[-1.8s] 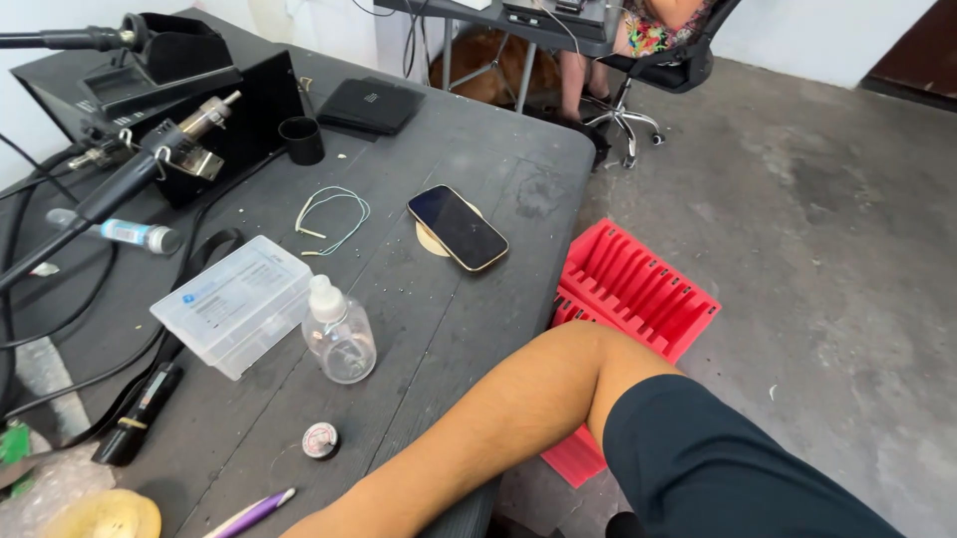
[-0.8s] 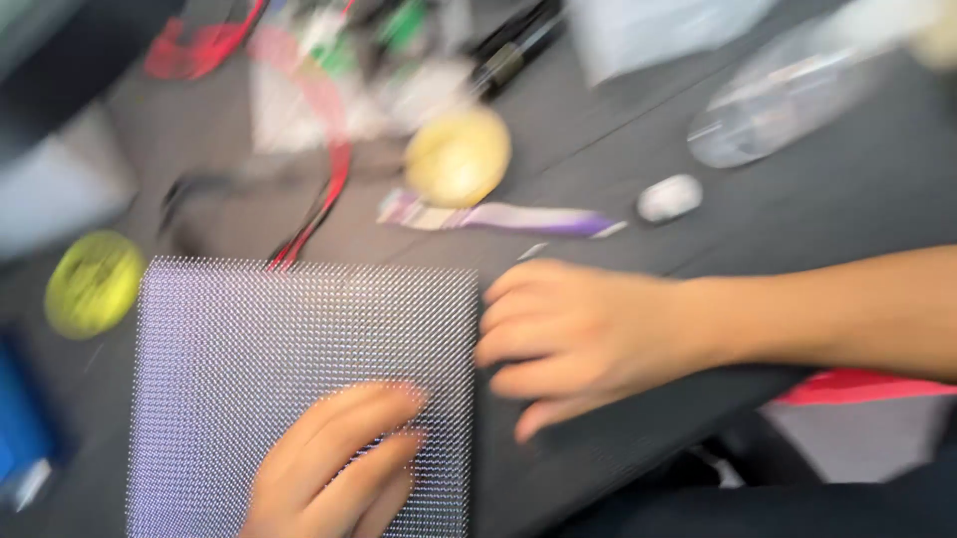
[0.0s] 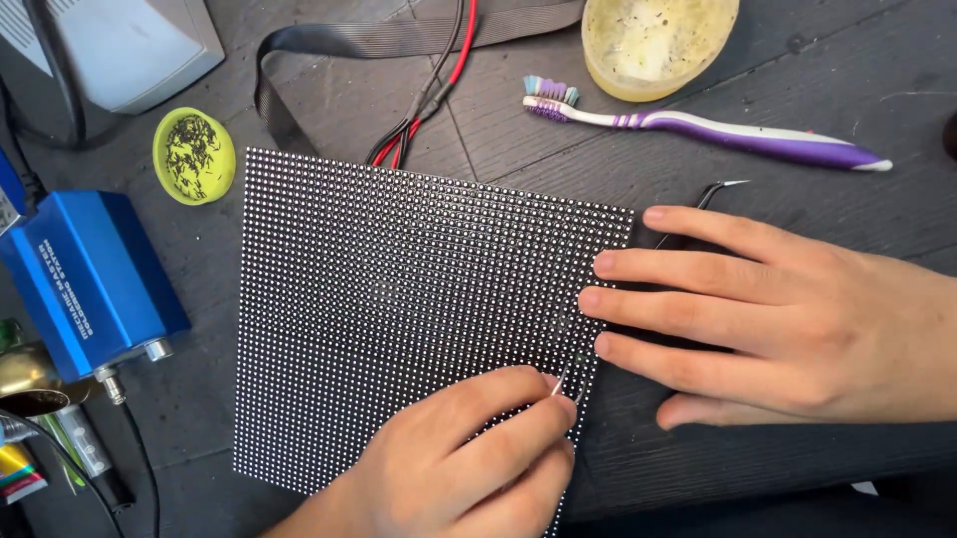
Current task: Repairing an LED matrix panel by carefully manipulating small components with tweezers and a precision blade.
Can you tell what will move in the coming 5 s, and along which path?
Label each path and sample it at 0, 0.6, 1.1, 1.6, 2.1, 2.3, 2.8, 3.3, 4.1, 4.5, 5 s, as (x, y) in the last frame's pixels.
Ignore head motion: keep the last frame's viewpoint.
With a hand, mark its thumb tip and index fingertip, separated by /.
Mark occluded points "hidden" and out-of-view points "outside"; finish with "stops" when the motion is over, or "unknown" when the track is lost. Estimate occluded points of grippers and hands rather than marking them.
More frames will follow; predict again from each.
left hand: (553, 450)/(558, 449) (560, 420)/(574, 430) (560, 420)/(574, 435) (575, 433)/(573, 439) (570, 427)/(567, 441) (567, 425)/(564, 442) (567, 425)/(559, 438) (567, 427)/(559, 440) (564, 434)/(562, 436) (562, 427)/(560, 435) (565, 426)/(562, 442)
right hand: (643, 419)/(594, 336) (650, 418)/(610, 339) (652, 415)/(613, 343) (652, 419)/(607, 346) (650, 412)/(610, 347) (652, 416)/(611, 348) (650, 407)/(603, 345) stops

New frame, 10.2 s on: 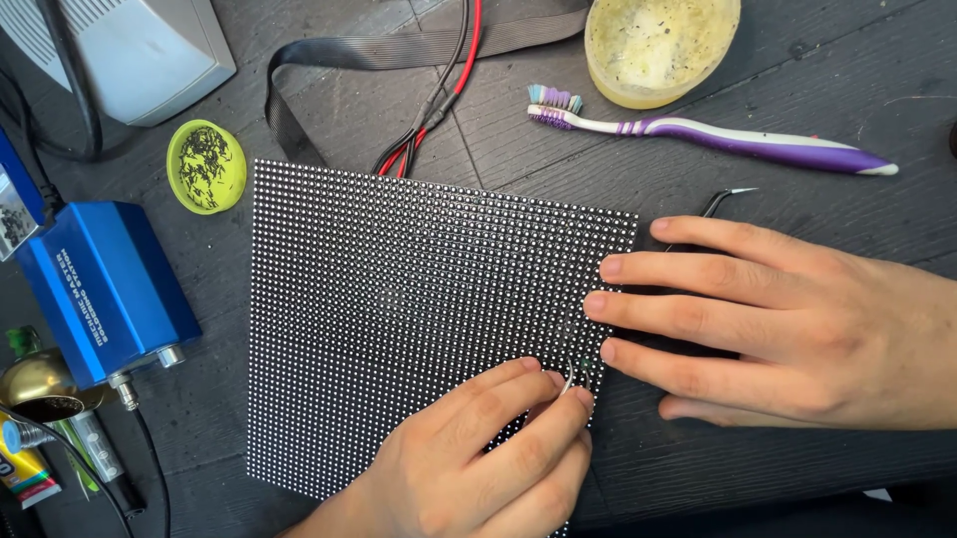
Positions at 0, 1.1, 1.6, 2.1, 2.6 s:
curved silver-tipped tweezers: (565, 387) (562, 386) (574, 380) (584, 376) hidden
left hand: (567, 439)/(577, 440) (562, 446)/(556, 444) (571, 443)/(572, 431) (577, 442)/(578, 431) (570, 433)/(589, 381)
right hand: (646, 408)/(604, 348) (652, 441)/(655, 372) (649, 418)/(649, 356) (657, 412)/(658, 353) (719, 479)/(706, 410)

